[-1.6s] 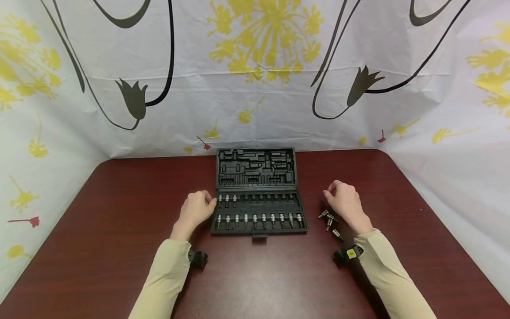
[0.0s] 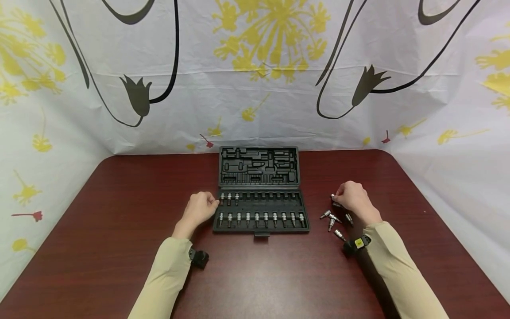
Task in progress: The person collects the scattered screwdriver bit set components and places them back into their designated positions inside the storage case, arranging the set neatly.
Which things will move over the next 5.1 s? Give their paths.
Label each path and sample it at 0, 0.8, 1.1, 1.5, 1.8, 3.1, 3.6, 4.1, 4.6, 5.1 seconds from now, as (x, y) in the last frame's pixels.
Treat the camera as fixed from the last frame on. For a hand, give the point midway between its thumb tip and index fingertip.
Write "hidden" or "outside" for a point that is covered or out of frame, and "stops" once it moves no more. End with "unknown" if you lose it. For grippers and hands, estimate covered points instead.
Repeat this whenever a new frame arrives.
silver screwdriver bit socket: (335, 198) (334, 197) (331, 196) (327, 196) (320, 195) (289, 194) (277, 195) (263, 196) (251, 198) (245, 199)
right hand: (340, 198) (339, 196) (335, 194) (329, 193) (323, 193) (294, 191) (282, 192) (268, 193) (256, 196) (248, 197)

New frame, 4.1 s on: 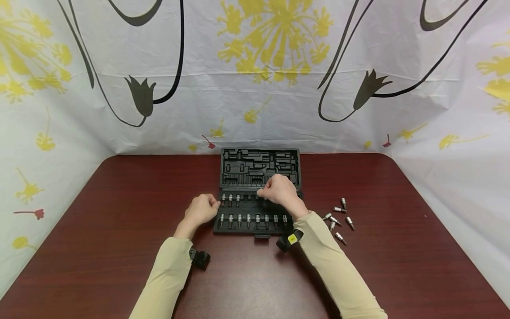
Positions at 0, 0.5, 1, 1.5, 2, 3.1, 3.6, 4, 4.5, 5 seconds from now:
silver screwdriver bit socket: (264, 198) (252, 199) (246, 200) stops
right hand: (269, 195) (257, 197) (249, 198) (248, 197) (250, 199) (271, 194) (284, 199) (304, 199) (322, 198) (340, 197)

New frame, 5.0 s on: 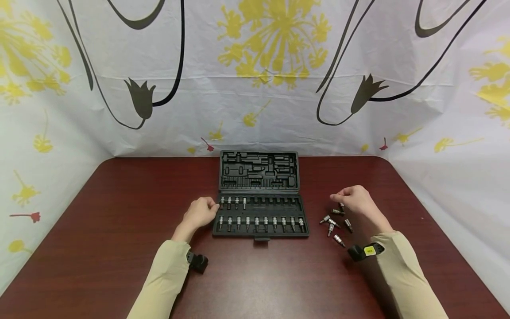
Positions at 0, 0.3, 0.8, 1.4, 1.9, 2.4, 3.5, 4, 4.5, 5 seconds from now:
silver screwdriver bit socket: (342, 206) (342, 206) (343, 206) (341, 207) (334, 202) (321, 198) (284, 195) (267, 196) (253, 200) (251, 201)
right hand: (338, 199) (346, 203) (350, 207) (348, 205) (344, 199) (330, 196) (293, 191) (275, 193) (260, 195) (257, 197)

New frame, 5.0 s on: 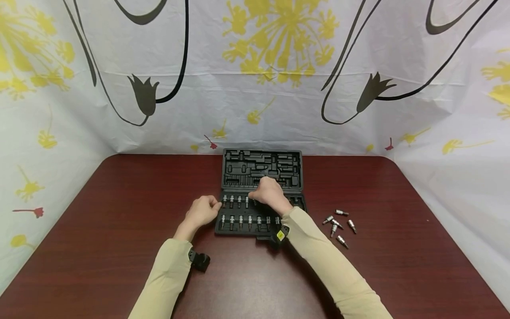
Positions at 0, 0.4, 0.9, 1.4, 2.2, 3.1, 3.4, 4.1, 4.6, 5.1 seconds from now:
right hand: (259, 196) (264, 197) (263, 200) (265, 198) (273, 195) (307, 195) (320, 197) (344, 206) (346, 211) (346, 212)

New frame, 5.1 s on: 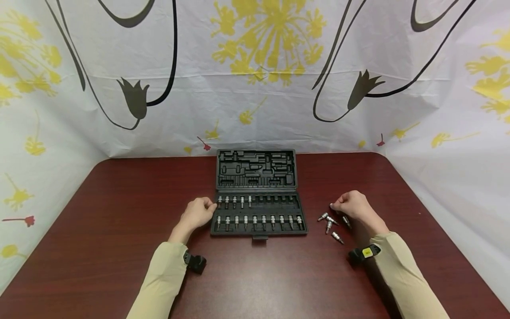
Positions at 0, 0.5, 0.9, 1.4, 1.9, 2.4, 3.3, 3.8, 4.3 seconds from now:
silver screwdriver bit socket: (335, 208) (333, 206) (326, 203) (313, 201) (298, 200) (282, 200) (257, 200) stops
right hand: (339, 208) (337, 205) (331, 201) (317, 198) (303, 197) (289, 198) (265, 195) stops

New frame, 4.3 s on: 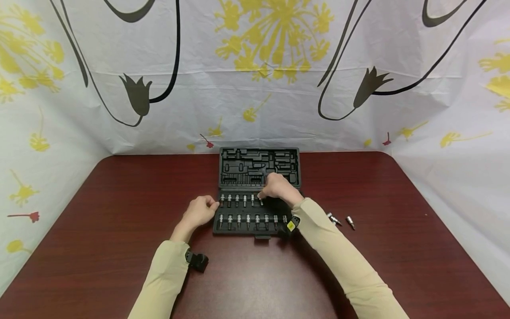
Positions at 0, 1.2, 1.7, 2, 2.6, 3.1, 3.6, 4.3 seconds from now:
right hand: (268, 194) (279, 196) (296, 198) (307, 199) (327, 203) (346, 208) (356, 220) (357, 222)

